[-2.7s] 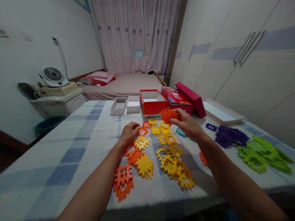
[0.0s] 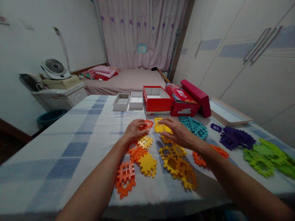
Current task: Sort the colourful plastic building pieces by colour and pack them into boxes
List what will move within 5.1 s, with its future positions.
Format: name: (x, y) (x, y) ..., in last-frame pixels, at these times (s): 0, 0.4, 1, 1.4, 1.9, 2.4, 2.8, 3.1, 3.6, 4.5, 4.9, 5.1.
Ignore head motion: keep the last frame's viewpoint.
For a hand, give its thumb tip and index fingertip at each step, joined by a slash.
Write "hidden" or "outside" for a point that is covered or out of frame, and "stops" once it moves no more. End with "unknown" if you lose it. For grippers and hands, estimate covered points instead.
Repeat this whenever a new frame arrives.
pile of yellow building pieces: (177, 165) (175, 160) (165, 131) (167, 131) stops
solid yellow building piece: (147, 164) (147, 164) (147, 164) (146, 165) (157, 146) hidden hidden hidden hidden hidden hidden hidden
yellow lattice building piece: (145, 142) (145, 142) (145, 142) (145, 142) (145, 142) (145, 143) (143, 146) (159, 124) hidden hidden hidden hidden
orange window building piece: hidden hidden hidden hidden hidden hidden hidden hidden hidden (160, 124) (158, 121) (144, 127)
left hand: (148, 131)/(148, 126) (142, 125)/(140, 129) (141, 124)/(141, 127) (142, 126)/(141, 121) (142, 126)/(142, 122) (141, 126)/(142, 122) (137, 123)/(139, 119) (136, 122)/(137, 119) (136, 122)/(137, 119) (135, 119)/(135, 118) (137, 117)/(138, 117) (139, 116)/(139, 117)
right hand: (162, 135)/(157, 126) (179, 176)/(176, 154) (160, 143)/(162, 132) (146, 181)/(143, 155) (162, 151)/(156, 142) (147, 150)/(145, 136) (147, 152)/(145, 144) (157, 129)/(158, 122) (161, 126)/(160, 122) (161, 125)/(161, 119) (162, 120)/(161, 121) (148, 126)/(150, 128)

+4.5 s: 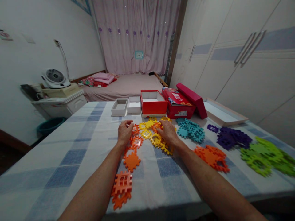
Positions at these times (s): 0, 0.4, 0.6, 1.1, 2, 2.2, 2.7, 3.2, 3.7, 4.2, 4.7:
orange window building piece: (157, 127) (155, 124) (141, 131) (134, 130) (130, 136) (150, 128) (186, 151) hidden hidden hidden hidden
stack of orange lattice pieces: (122, 188) (122, 188) (122, 188) (122, 188) (122, 188) (122, 188) (122, 188) (121, 190) (128, 168) (132, 152) (130, 154)
left hand: (133, 124)/(133, 122) (135, 121)/(135, 121) (136, 120)/(137, 121) (130, 116)/(137, 121) (127, 118)/(135, 123) (125, 117)/(132, 121) (123, 118)/(132, 123) (116, 117)/(125, 121) (119, 117)/(129, 122) stops
right hand: (158, 128)/(158, 122) (158, 123)/(158, 124) (145, 129)/(147, 132) (138, 128)/(139, 127) (126, 137)/(129, 129) (146, 133)/(144, 125) (185, 157)/(181, 149) outside/(123, 165) (133, 174)/(127, 169) (129, 163)/(131, 138) (131, 159)/(128, 141)

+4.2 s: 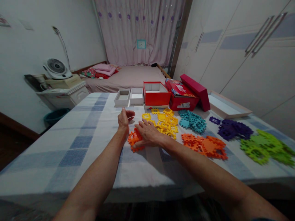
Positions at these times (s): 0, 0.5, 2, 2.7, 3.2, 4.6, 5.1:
stack of orange lattice pieces: (136, 140) (134, 141) (187, 135) hidden hidden hidden hidden
pile of orange building pieces: (206, 146) (206, 146) (206, 146) (200, 142) (200, 144) (202, 143) (206, 144)
left hand: (123, 107)/(133, 113) (122, 107)/(133, 113) (124, 109)/(133, 113) (150, 128)/(150, 124) (172, 141)/(175, 133) (202, 154)/(194, 132) (206, 159)/(197, 133)
right hand: (133, 149)/(135, 127) (135, 145)/(132, 130) (186, 135)/(184, 126) (208, 140)/(210, 129) (211, 139)/(210, 133) stops

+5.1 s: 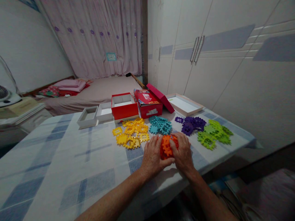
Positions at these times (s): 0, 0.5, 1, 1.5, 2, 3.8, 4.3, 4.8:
pile of yellow building pieces: (133, 133) (133, 133) (131, 134) (130, 135) (130, 135) (128, 134) (127, 132) (128, 131)
left hand: (172, 160)/(162, 137) (172, 163)/(166, 139) (172, 165)/(165, 140) (171, 163)/(166, 142) (171, 163)/(166, 139) unknown
right hand: (172, 140)/(171, 135) (164, 129)/(162, 124) (143, 132)/(143, 128) (137, 139)/(138, 127) (142, 138)/(140, 132) (130, 154)/(126, 141) (131, 142)/(128, 137) (133, 131)/(129, 121)

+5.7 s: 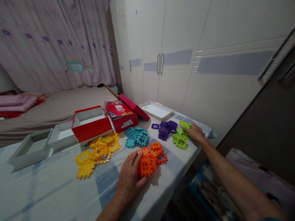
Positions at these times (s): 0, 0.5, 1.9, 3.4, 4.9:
lime green building piece: (185, 126) (187, 127) (186, 112) (154, 114) (154, 114)
lime green building piece: hidden hidden (182, 124) (186, 127) (163, 111)
right hand: (184, 127)/(191, 123) (183, 128)/(189, 124) (179, 113)/(182, 111) (185, 129)/(188, 124) (179, 124)/(181, 121)

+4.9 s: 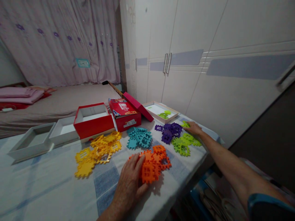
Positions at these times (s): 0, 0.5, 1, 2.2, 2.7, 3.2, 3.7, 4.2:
lime green building piece: (186, 125) (188, 125) (167, 113) (167, 113) (167, 113) hidden hidden hidden
bunch of lime green building pieces: (182, 147) (182, 147) (182, 147) (181, 143) (182, 141) (164, 114) stops
lime green building piece: hidden hidden hidden (196, 141) (196, 141) (196, 141) (186, 139) (190, 140)
right hand: (184, 127)/(185, 124) (187, 126)/(189, 127) (170, 106)/(172, 106) (179, 147)/(181, 140) (181, 144)/(183, 139) (169, 108)/(170, 108) (184, 141)/(186, 134) (186, 142)/(191, 136)

